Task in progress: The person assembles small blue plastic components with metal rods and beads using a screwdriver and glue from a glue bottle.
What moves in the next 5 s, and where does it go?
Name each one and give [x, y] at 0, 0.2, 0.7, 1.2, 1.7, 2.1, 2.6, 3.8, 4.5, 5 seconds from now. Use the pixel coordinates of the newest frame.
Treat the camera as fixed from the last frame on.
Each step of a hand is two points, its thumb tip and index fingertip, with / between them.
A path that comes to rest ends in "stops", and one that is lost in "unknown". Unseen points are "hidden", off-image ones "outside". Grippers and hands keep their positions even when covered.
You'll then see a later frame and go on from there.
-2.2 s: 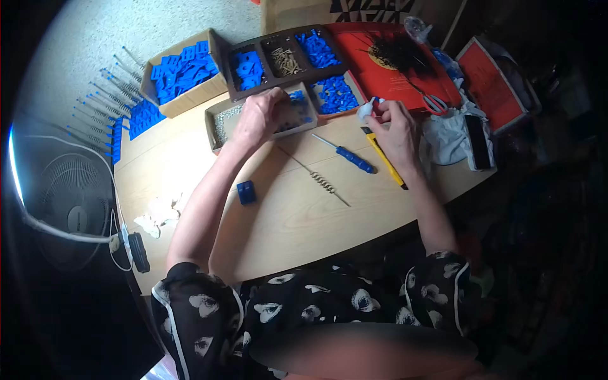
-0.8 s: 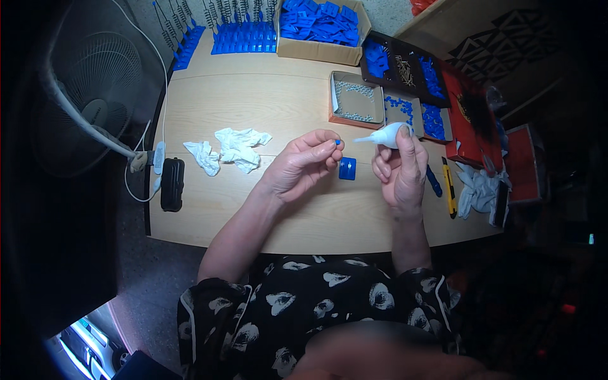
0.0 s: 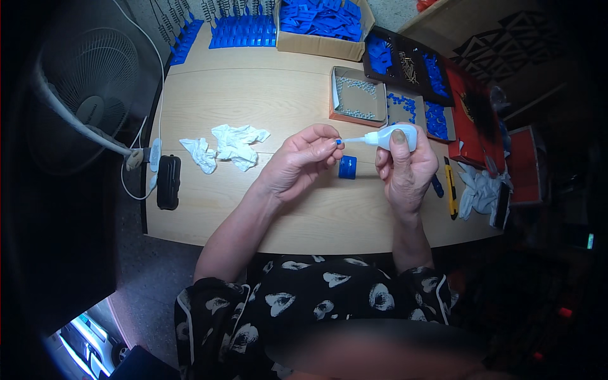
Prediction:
white glue bottle: [391, 138] [391, 137] [389, 137] [389, 136] [390, 137] [387, 136] [481, 153] [449, 154] hidden hidden
small blue plastic cap: [339, 142] [339, 141] [338, 141] [338, 140] [338, 140] [337, 139] [328, 144] [318, 149] [324, 156] [337, 158]
metal rod with coil spring: [408, 185] [408, 185] [408, 185] [408, 185] [408, 185] [408, 185] [408, 185] [408, 185] [442, 167] [442, 163]
left hand: [328, 143]/[335, 134] [329, 142]/[335, 134] [329, 142]/[334, 135] [329, 141]/[333, 134] [329, 140]/[333, 133] [327, 139]/[331, 133] [321, 145]/[324, 134] [311, 150]/[316, 139] [314, 156]/[319, 149] [326, 159]/[331, 150]
right hand: [398, 131]/[390, 132] [395, 131]/[388, 131] [392, 132]/[386, 130] [392, 132]/[387, 129] [392, 132]/[387, 130] [388, 131]/[384, 129] [487, 156]/[481, 139] [430, 174]/[430, 161] [432, 168]/[437, 154] [425, 165]/[429, 150]

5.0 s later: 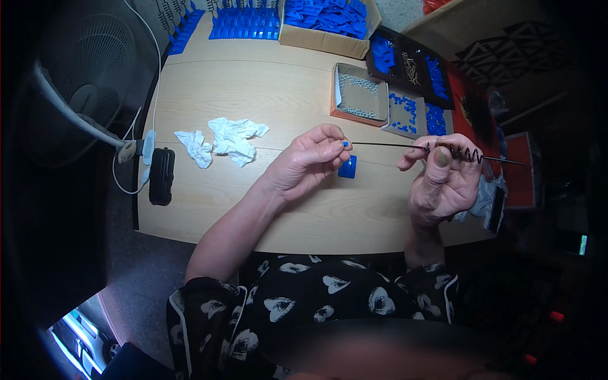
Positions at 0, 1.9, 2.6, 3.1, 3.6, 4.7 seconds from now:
small blue plastic cap: [346, 143] [350, 140] [351, 140] [350, 140] [351, 140] [316, 135]
metal rod with coil spring: [454, 152] [432, 134] [442, 138] [440, 138] [436, 135] [337, 112]
larger crumpled white tissue: [236, 139] [236, 139] [236, 139] [236, 139] [236, 139] [252, 131]
left hand: [335, 144]/[340, 135] [342, 140]/[345, 132] [343, 140]/[345, 131] [342, 140]/[344, 131] [343, 139]/[346, 131] [262, 144]/[258, 127]
right hand: [438, 153]/[441, 138] [408, 136]/[411, 121] [418, 137]/[419, 124] [416, 136]/[419, 125] [409, 139]/[415, 123] [322, 121]/[330, 117]

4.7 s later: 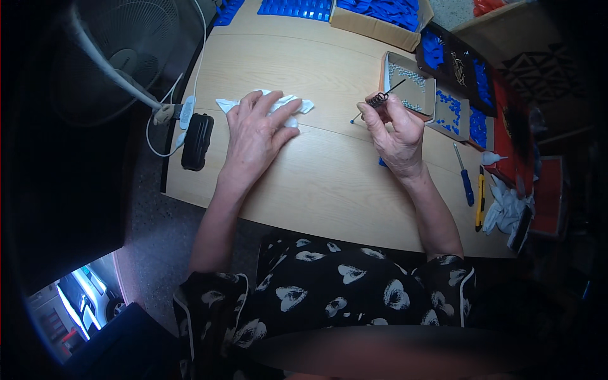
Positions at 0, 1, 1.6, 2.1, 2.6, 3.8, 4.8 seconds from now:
small blue plastic cap: [352, 122] hidden hidden hidden hidden [355, 122] [413, 127]
metal rod with coil spring: [377, 100] [382, 99] [382, 99] [379, 98] [377, 94] [373, 91] [444, 99]
larger crumpled white tissue: [285, 107] [342, 114] [343, 116] [342, 116] [351, 111] [344, 120] [279, 99]
left hand: [293, 124]/[292, 106] [347, 126]/[349, 116] [343, 128]/[345, 118] [343, 127]/[346, 116] [349, 119]/[353, 112] [342, 129]/[334, 121] [367, 122]/[369, 114]
right hand: [360, 108]/[369, 105] [366, 106]/[373, 99] [365, 107]/[372, 100] [362, 107]/[370, 100] [362, 103]/[372, 102] [361, 103]/[371, 101] [430, 101]/[437, 110]

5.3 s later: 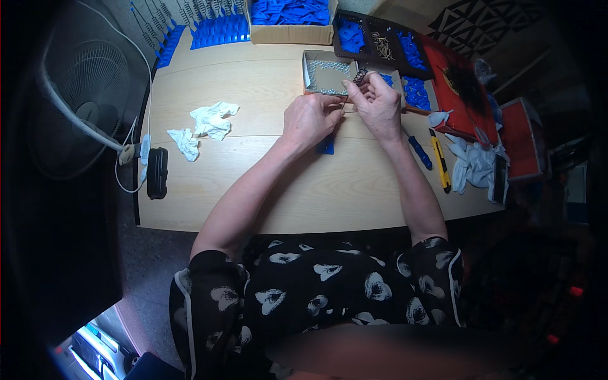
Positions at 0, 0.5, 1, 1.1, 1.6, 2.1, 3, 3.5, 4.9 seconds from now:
left hand: [342, 112]/[338, 104] [346, 104]/[341, 99] [337, 118]/[335, 109] [337, 117]/[335, 110] [336, 116]/[332, 113] [338, 116]/[334, 112] [265, 99]/[261, 108] [259, 96]/[259, 108] [258, 90]/[265, 95]
right hand: [346, 84]/[357, 87] [351, 86]/[349, 75] [354, 87]/[351, 78] [354, 86]/[352, 79] [351, 86]/[358, 83] [349, 85]/[358, 85] [348, 86]/[356, 86] [351, 86]/[360, 88] [347, 84]/[352, 82]

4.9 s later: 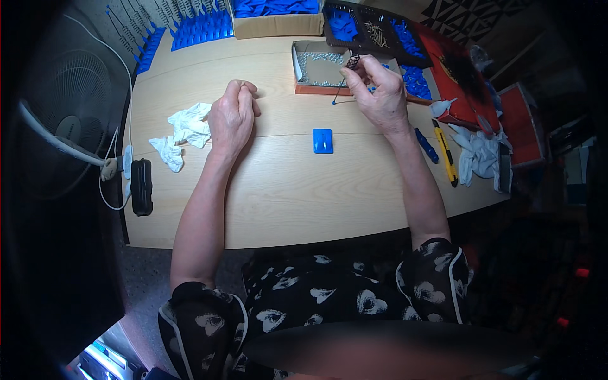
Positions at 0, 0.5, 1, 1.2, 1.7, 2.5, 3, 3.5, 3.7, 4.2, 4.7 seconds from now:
small blue plastic cap: [334, 102] [334, 99] [336, 100] [335, 100] [326, 99] [320, 128] [335, 108] [332, 110] [322, 116] [318, 130] hidden
metal rod with coil spring: [352, 64] [359, 61] [357, 61] [355, 61] [390, 61] [405, 81] [361, 70] [359, 71] [378, 76] [385, 87] [360, 90]
left hand: [245, 88]/[253, 92] [244, 86]/[253, 92] [248, 89]/[256, 95] [249, 88]/[256, 95] [273, 102]/[273, 95] [317, 134]/[313, 132] [290, 115]/[290, 109] [299, 122]/[296, 116] [312, 130]/[307, 119] [317, 134]/[315, 130] [295, 121]/[296, 113]
right hand: [343, 73]/[349, 71] [350, 70]/[359, 71] [348, 70]/[356, 73] [347, 71]/[356, 73] [376, 64]/[374, 63] [403, 80]/[393, 75] [351, 79]/[360, 81] [350, 80]/[358, 82] [360, 83]/[366, 88] [369, 96]/[371, 94] [371, 99]/[372, 87]

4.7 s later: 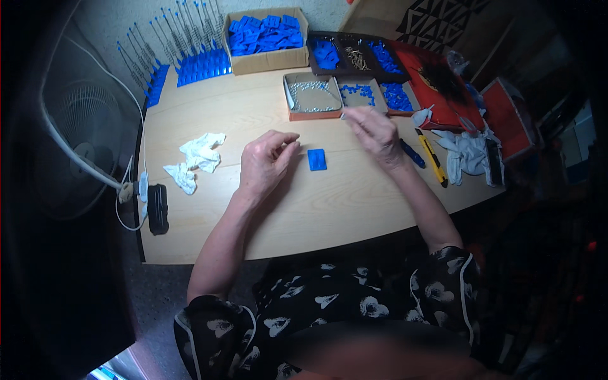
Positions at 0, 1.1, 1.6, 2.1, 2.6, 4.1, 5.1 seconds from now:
small blue plastic cap: hidden hidden hidden [344, 78] [335, 80] [316, 87] [313, 104]
metal rod with coil spring: [346, 112] [345, 134] [345, 134] [350, 127] [346, 125] [339, 132] [329, 162]
left hand: [293, 145]/[294, 137] [267, 128]/[275, 150] [281, 139]/[282, 154] [284, 140]/[283, 153] [286, 140]/[283, 153] [283, 134]/[289, 133] [322, 118]/[329, 119]
right hand: [356, 118]/[355, 108] [365, 119]/[361, 112] [356, 128]/[362, 122] [349, 131]/[351, 132] [345, 127]/[343, 125] [343, 137]/[334, 138] [332, 177]/[323, 161]

